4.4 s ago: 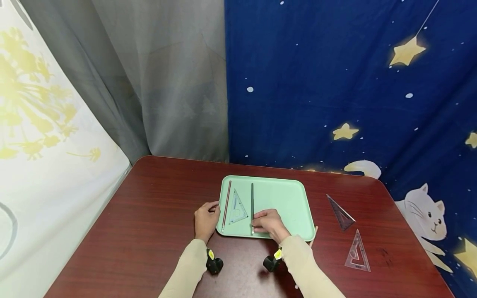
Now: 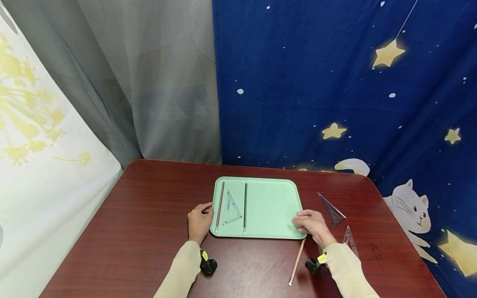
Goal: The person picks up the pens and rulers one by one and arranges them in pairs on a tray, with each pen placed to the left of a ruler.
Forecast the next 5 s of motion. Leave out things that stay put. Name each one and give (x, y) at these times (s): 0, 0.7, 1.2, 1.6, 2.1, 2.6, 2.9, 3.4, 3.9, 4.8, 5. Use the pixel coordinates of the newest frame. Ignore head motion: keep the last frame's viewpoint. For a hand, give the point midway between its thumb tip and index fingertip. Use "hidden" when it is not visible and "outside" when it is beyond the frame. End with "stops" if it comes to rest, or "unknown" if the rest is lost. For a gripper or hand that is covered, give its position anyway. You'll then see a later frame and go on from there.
clear triangle ruler with black markings: (350, 243) (350, 243) (350, 243) (350, 243) (349, 249) (345, 251) (343, 252) (337, 250) (331, 247) (317, 237) (312, 235)
right hand: (291, 219) (314, 227) (331, 239) (339, 242) (343, 247) (344, 246) (345, 247) (339, 243) (331, 239) (319, 230) (315, 227)

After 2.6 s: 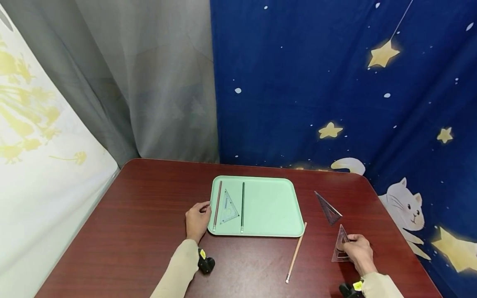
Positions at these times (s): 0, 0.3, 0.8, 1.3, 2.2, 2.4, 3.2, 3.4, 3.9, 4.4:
clear triangle ruler with black markings: (341, 248) (338, 248) (333, 247) (327, 244) (314, 235) (310, 232) (295, 222) (289, 219) (276, 212) (262, 209)
right hand: (340, 244) (341, 245) (335, 241) (327, 237) (316, 228) (312, 225) (297, 215) (291, 212) (277, 207) (262, 202)

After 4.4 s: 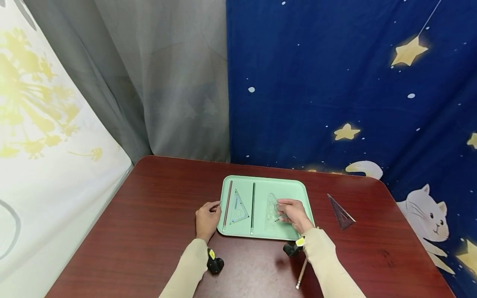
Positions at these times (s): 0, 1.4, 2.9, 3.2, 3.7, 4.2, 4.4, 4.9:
right hand: (273, 204) (267, 206) (267, 208) (270, 208) (276, 209) (285, 212) (289, 214) (299, 221)

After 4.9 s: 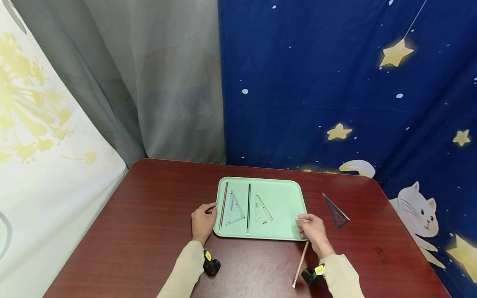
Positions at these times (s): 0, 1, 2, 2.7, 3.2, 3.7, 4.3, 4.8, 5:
light wooden pencil: (303, 257) (303, 257) (303, 257) (304, 256) (309, 257) (312, 255) (308, 244) (302, 232) (300, 228)
right hand: (294, 221) (302, 242) (296, 264) (298, 269) (301, 268) (304, 264) (301, 253) (295, 240) (293, 236)

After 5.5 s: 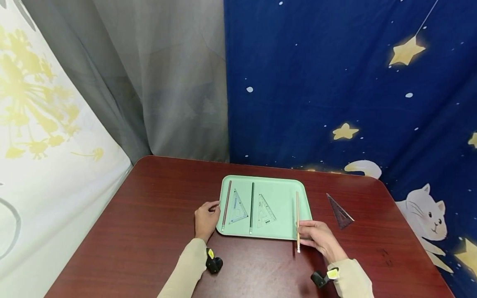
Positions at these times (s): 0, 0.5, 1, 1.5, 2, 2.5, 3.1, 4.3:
light wooden pencil: (297, 222) (291, 213) (286, 211) (282, 210) (280, 211) stops
right hand: (293, 229) (286, 220) (282, 217) (278, 216) (276, 217) (276, 216) (275, 217) (286, 215)

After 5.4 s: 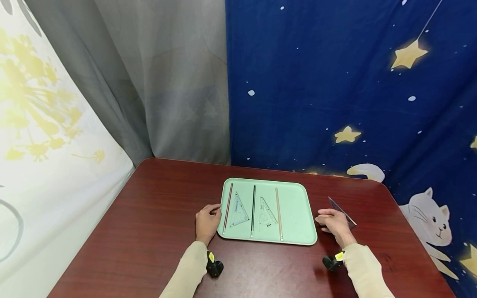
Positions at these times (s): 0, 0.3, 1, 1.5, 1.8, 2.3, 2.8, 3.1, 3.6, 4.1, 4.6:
gray tinted triangle ruler: (342, 213) (342, 213) (342, 213) (339, 211) (340, 212) (340, 213) (334, 219) (334, 223) (328, 222) (319, 214) (307, 218)
right hand: (314, 216) (319, 217) (331, 217) (339, 217) (341, 218) (339, 220) (333, 222) (333, 224) (329, 219) (320, 211) (311, 213)

